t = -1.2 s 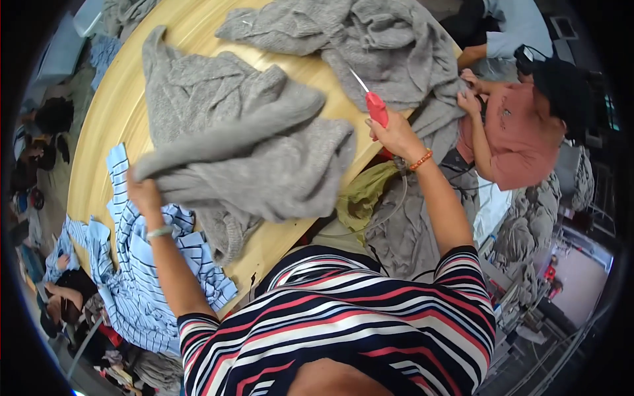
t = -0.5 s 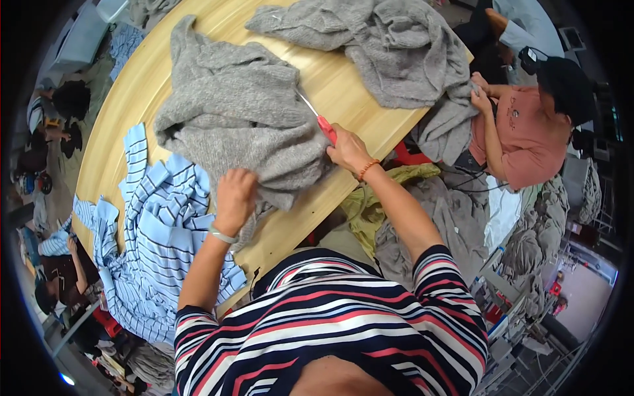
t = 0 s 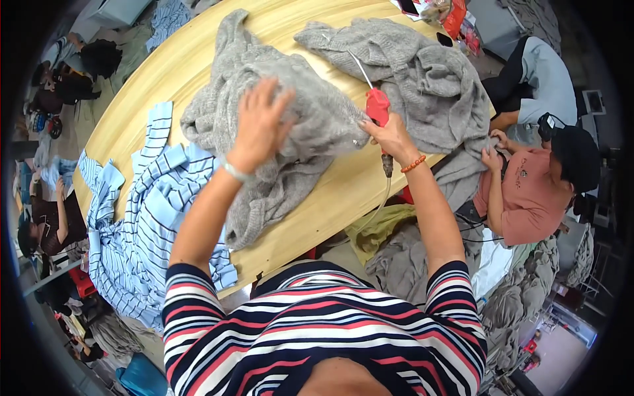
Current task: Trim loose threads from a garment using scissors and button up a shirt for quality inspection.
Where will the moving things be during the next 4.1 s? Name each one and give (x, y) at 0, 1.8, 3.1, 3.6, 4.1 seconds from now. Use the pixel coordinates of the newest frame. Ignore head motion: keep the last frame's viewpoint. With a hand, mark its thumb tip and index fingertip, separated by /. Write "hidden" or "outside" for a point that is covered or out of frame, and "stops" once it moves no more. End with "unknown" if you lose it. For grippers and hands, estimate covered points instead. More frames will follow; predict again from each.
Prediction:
red-handled corded trimming tool: (376, 104) (338, 136) (364, 169) (330, 183) hidden
gray knit cardigan: (282, 109) (258, 107) (258, 125) (263, 109) (432, 72)
left hand: (285, 113)/(287, 89) (251, 104)/(255, 101) (280, 174)/(278, 170) (204, 119)/(205, 115) (417, 229)/(425, 226)
right hand: (359, 122)/(365, 116) (336, 150)/(343, 140) (363, 180)/(360, 163) (336, 191)/(331, 177) (443, 94)/(428, 82)

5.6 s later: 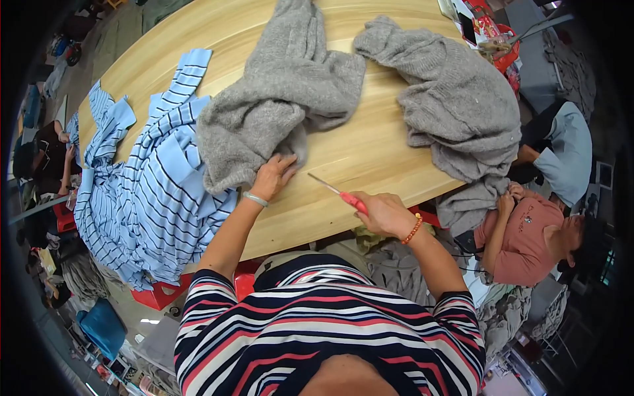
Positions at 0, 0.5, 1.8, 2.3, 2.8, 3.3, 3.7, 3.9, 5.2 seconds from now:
red-handled corded trimming tool: (352, 201) (353, 208) (355, 220) (377, 204) (390, 184) (386, 199) (403, 191) (400, 195) (384, 204)
gray knit cardigan: (277, 99) (286, 115) (298, 101) (296, 109) (314, 111) (321, 111) (317, 101) (317, 108) (317, 106)
left hand: (291, 172)/(295, 155) (299, 186)/(303, 168) (321, 174)/(329, 153) (292, 174)/(291, 147) (331, 233)/(336, 220) (333, 177)/(334, 154) (357, 153)/(359, 126) (327, 144)/(332, 131) (323, 178)/(312, 153)
right hand: (358, 215)/(355, 196) (360, 221)/(356, 204) (364, 235)/(363, 227) (375, 214)/(380, 196) (386, 194)/(389, 173) (386, 209)/(388, 191) (400, 201)/(404, 181) (399, 205)/(402, 186) (386, 215)/(387, 198)

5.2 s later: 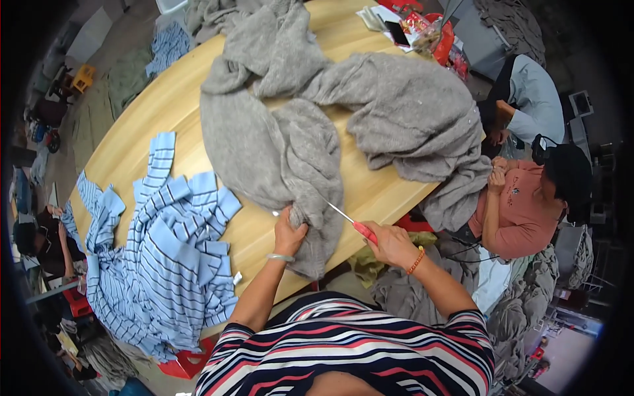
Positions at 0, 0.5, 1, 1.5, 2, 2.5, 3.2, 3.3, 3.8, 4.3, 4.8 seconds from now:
red-handled corded trimming tool: (364, 231) (395, 222) (420, 214) (434, 219) (346, 242) (303, 206) (330, 175) (329, 172) (334, 177) (344, 209) (335, 213)
gray knit cardigan: (282, 158) (441, 151) (411, 117) stops
gray knit cardigan: (272, 45) (272, 45) (290, 45) (251, 145) (265, 181) (256, 169) (274, 164) (274, 167) (271, 158) (272, 157) (274, 168)
left hand: (303, 223)/(287, 204) (466, 131)/(466, 102) (280, 84)/(275, 65) (266, 219)/(266, 218) (315, 258)/(314, 251) (320, 237)/(321, 228) (326, 256)/(332, 237) (337, 266)/(347, 249) (313, 174)/(299, 154) (314, 179)/(300, 156) (303, 208)/(300, 184)
right hand: (369, 240)/(365, 225) (400, 231)/(402, 208) (417, 222)/(420, 210) (426, 224)/(428, 212) (349, 250)/(343, 232) (306, 215)/(300, 197) (322, 186)/(317, 177) (322, 183)/(318, 175) (327, 187)/(323, 178) (350, 222)/(352, 210) (344, 224)/(346, 217)

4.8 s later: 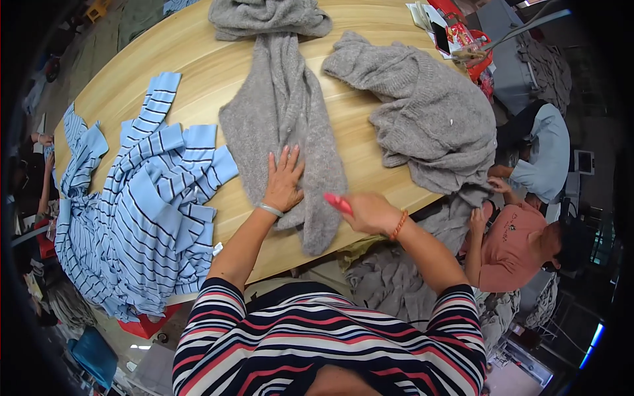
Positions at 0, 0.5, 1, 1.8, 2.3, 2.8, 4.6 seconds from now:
red-handled corded trimming tool: (337, 202) (339, 204) (354, 182) (365, 184) (338, 211) (340, 206) (338, 183)
gray knit cardigan: (282, 139) (283, 134) (279, 115) (282, 123) (284, 124) (284, 125) (296, 149)
left hand: (300, 186)/(303, 161) (299, 198)/(298, 175) (283, 157)/(269, 136) (274, 161)/(265, 153) (272, 160)/(271, 165) (273, 160)/(276, 163) (283, 179)/(289, 184)
right hand: (344, 215)/(347, 208) (346, 219)/(344, 204) (352, 193)/(353, 179) (363, 192)/(358, 177) (344, 218)/(337, 205) (342, 212)/(337, 196) (340, 190)/(336, 172)

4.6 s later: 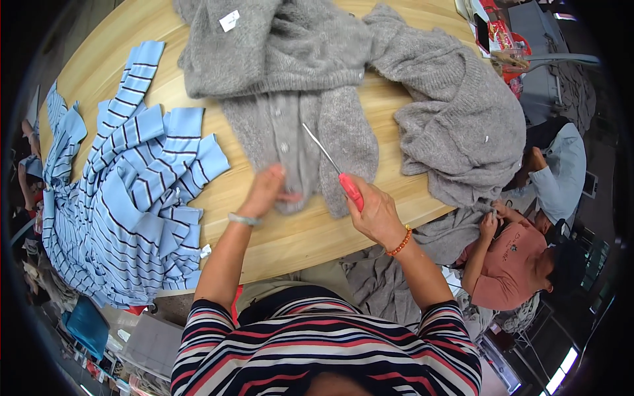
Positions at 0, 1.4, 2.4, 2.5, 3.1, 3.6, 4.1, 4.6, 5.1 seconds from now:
red-handled corded trimming tool: (350, 189) (389, 231) (386, 217) (385, 219) (386, 215) (381, 220) (359, 254) (368, 242) (382, 217)
gray knit cardigan: (302, 139) (319, 133) (295, 146) (293, 132) (292, 146) (290, 144) (298, 150) (297, 153) (291, 134)
gray knit cardigan: (272, 48) (238, 35) (205, 47) stops
left hand: (285, 173)/(290, 178) (326, 137)/(319, 98) (287, 176)/(291, 146) (274, 120)/(278, 92) (241, 139)/(219, 119) (263, 149)/(264, 131) (305, 181)/(309, 170) (301, 193)/(302, 175) (326, 133)/(325, 123)
right hand: (350, 198)/(349, 176) (383, 238)/(385, 222) (380, 221)/(381, 205) (379, 224)/(381, 207) (382, 221)/(383, 203) (378, 226)/(377, 209) (364, 264)/(362, 247) (371, 255)/(370, 236) (381, 232)/(385, 212)

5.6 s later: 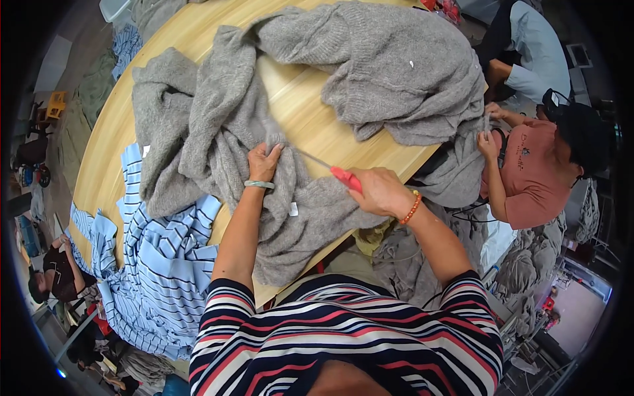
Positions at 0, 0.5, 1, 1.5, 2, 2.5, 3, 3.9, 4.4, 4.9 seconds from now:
red-handled corded trimming tool: (345, 177) (353, 239) (410, 159) (454, 81) (349, 141) (338, 171) (368, 102) (355, 163) (365, 144) (337, 174)
gray knit cardigan: (253, 158) (266, 156) (313, 143) (367, 64) stops
gray knit cardigan: (161, 129) (161, 129) (161, 129) (178, 131) (252, 160) (271, 183) (269, 143) (275, 152) (262, 131) (265, 129)
left hand: (282, 146)/(282, 144) (281, 233)/(253, 196) (406, 215)/(404, 167) (173, 174)/(153, 166) (293, 194)/(282, 183) (297, 263)/(297, 243) (256, 145)/(255, 130) (325, 244)/(313, 244) (202, 95)/(222, 91) (251, 118)/(252, 132)
right hand: (353, 192)/(353, 180) (362, 248)/(353, 237) (368, 186)/(370, 155) (450, 91)/(451, 72) (351, 154)/(342, 124) (340, 183)/(331, 155) (366, 113)/(363, 89) (355, 173)/(349, 151) (363, 156)/(359, 134) (341, 182)/(332, 162)

